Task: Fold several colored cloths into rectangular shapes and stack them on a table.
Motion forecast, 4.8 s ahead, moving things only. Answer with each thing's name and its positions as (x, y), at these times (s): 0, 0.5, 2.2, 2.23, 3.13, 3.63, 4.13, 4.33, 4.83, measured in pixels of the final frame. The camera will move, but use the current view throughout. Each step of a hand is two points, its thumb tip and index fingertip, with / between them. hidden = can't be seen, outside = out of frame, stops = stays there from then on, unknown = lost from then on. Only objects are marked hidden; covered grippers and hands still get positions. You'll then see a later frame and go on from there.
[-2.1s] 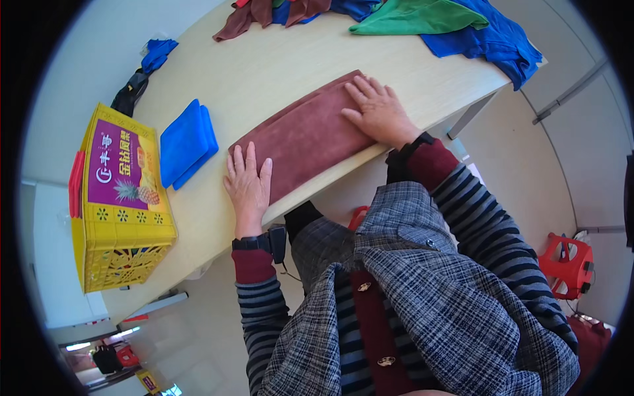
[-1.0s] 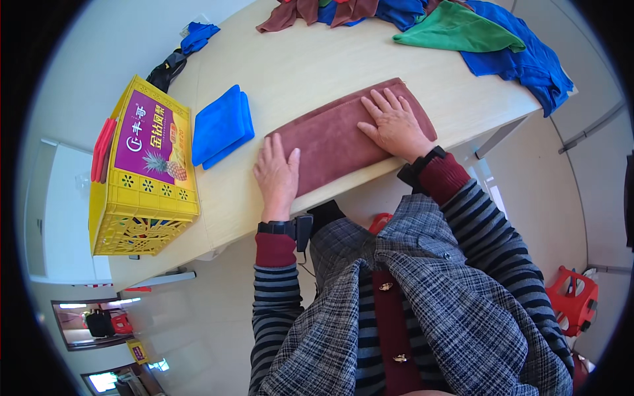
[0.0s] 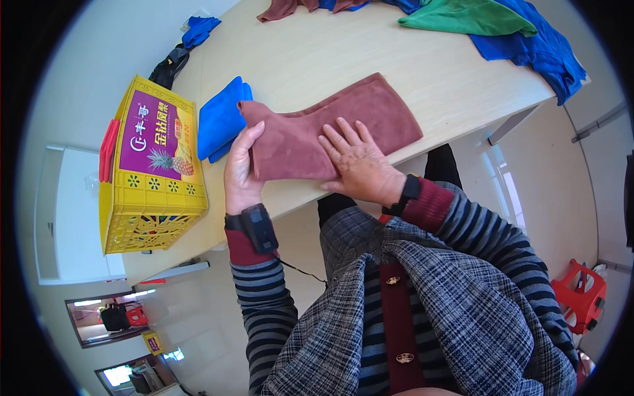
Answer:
brown cloth: (327, 134) (377, 117) (363, 114) stops
left hand: (262, 124)/(267, 115) (375, 87)/(370, 91) (336, 136)/(319, 110) (333, 133)/(316, 109) (376, 101)/(374, 81) (374, 137)/(363, 102) (363, 165)/(352, 128) (358, 168)/(357, 134) (357, 171)/(349, 138)
right hand: (325, 181)/(324, 136) (351, 203)/(344, 170) unknown

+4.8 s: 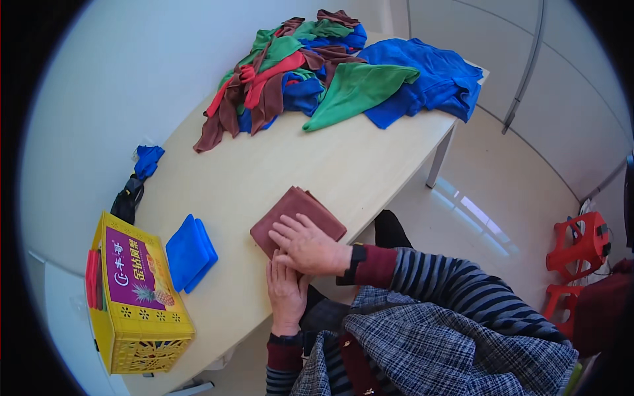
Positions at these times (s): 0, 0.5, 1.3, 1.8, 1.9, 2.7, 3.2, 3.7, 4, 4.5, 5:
brown cloth: (295, 220) (295, 220) (291, 230) (282, 239) (279, 239) (287, 238) stops
left hand: (305, 272)/(289, 250) (305, 273)/(291, 249) (311, 280)/(292, 254) (332, 273)/(316, 248) (329, 270)/(313, 247) (291, 237)/(271, 221) (281, 243)/(258, 230) (300, 243)/(274, 227) (257, 258)/(242, 247) (200, 259)/(187, 245) (231, 257)/(216, 241)
right hand: (280, 257)/(275, 229) (293, 245)/(287, 218) (316, 245)/(313, 229) (292, 233)/(288, 217) (291, 233)/(284, 214) (294, 235)/(290, 206) (294, 234)/(289, 203) (291, 232)/(284, 207) (304, 224)/(299, 199) stops

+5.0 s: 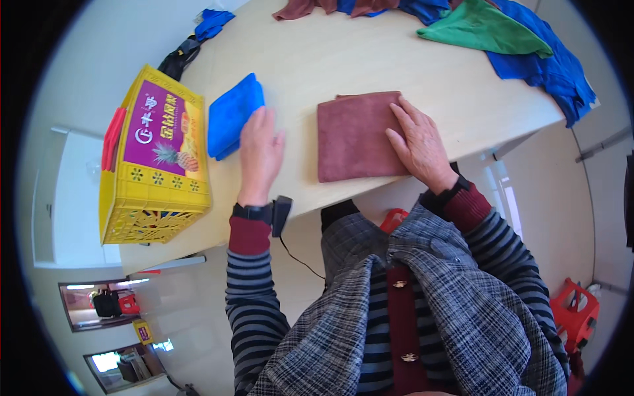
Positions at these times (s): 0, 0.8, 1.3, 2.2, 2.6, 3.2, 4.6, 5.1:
brown cloth: (361, 137) (361, 137) (326, 193) (221, 109) (229, 102) (221, 114) stops
green cloth: (481, 30) (481, 30) (481, 30) (481, 30) (481, 30) (481, 30) (403, 128) (407, 142)
left hand: (285, 134)/(274, 111) (353, 145)/(343, 121) (322, 219)/(330, 203) (200, 119)/(203, 112) (206, 120)/(212, 114) (299, 173)/(301, 176) (359, 137)/(351, 126) (387, 157)/(368, 125)
right hand: (392, 130)/(397, 103) (367, 122)/(371, 94) (336, 177)/(337, 142) (381, 146)/(380, 121) (383, 145)/(383, 120) (510, 44)/(512, 43) (385, 202)/(381, 196) (400, 75)/(381, 65)

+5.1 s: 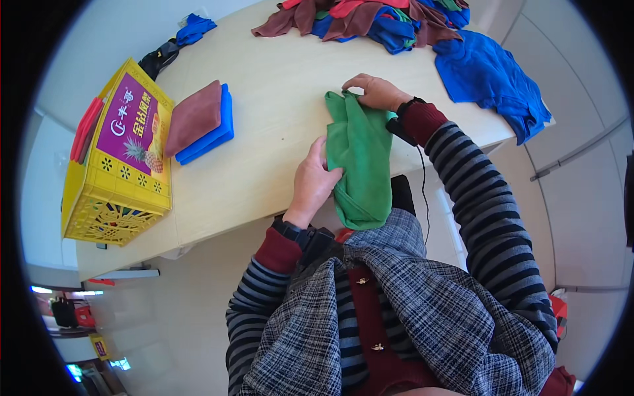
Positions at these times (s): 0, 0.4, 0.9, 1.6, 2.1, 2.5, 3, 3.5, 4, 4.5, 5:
green cloth: (361, 158) (364, 156) (334, 53) (334, 113) (345, 119) (347, 113) (352, 120) (326, 140) (328, 148) (327, 143) (334, 151)
left hand: (340, 169)/(325, 139) (341, 157)/(325, 131) (236, 71)/(227, 58) (229, 93)/(230, 86) (337, 154)/(329, 137) (337, 145)/(334, 138) (277, 126)/(283, 119) (275, 180)/(275, 174) (283, 193)/(282, 187) (280, 181)/(278, 173) (284, 185)/(281, 181)
right hand: (358, 97)/(343, 87) (359, 92)/(352, 86) (445, 16)/(439, 13) (439, 82)/(434, 78) (423, 94)/(420, 90) (425, 88)/(422, 86) (430, 77)/(427, 74) (419, 149)/(418, 144) (420, 162)/(417, 155) stops

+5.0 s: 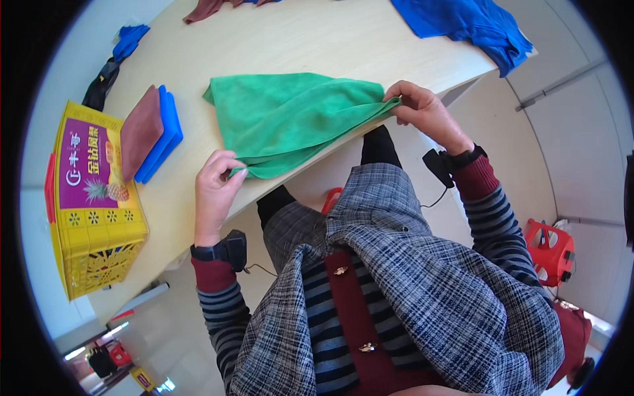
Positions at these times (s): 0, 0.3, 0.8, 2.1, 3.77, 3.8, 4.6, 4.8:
green cloth: (289, 121) (292, 115) (288, 113) (160, 74) (277, 95) (276, 96) (268, 104) (271, 106)
left hand: (243, 174)/(239, 171) (234, 168)/(226, 167) (222, 159)/(214, 161) (70, 103)/(69, 120) (257, 159)/(255, 165) (255, 163)/(252, 170) (211, 189)/(211, 198) (209, 193)/(208, 198)
right hand: (394, 111)/(385, 102) (392, 113)/(384, 100) (388, 97)/(378, 83) unknown

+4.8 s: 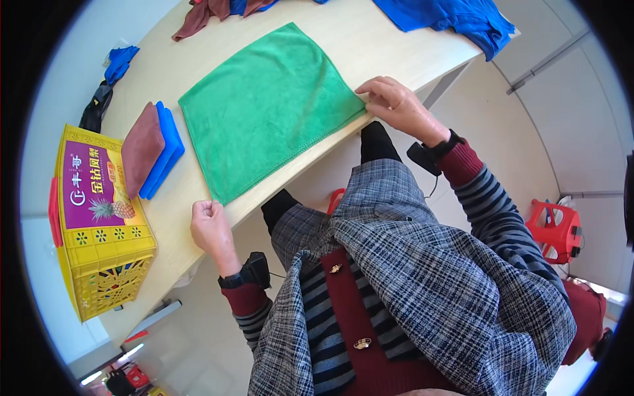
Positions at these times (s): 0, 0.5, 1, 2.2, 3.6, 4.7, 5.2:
green cloth: (267, 111) (265, 109) (267, 109) (266, 110) (273, 99) stops
left hand: (215, 203)/(213, 208) (221, 202)/(216, 196) (218, 201)/(212, 196) (275, 38)/(274, 33) (309, 57)/(303, 36) (222, 86)/(207, 76) unknown
right hand: (369, 104)/(360, 92) (361, 105)/(361, 103) (361, 118)/(359, 107) (301, 135)/(294, 101) (319, 118)/(314, 88) (316, 102)/(304, 80) (294, 66)/(292, 44)

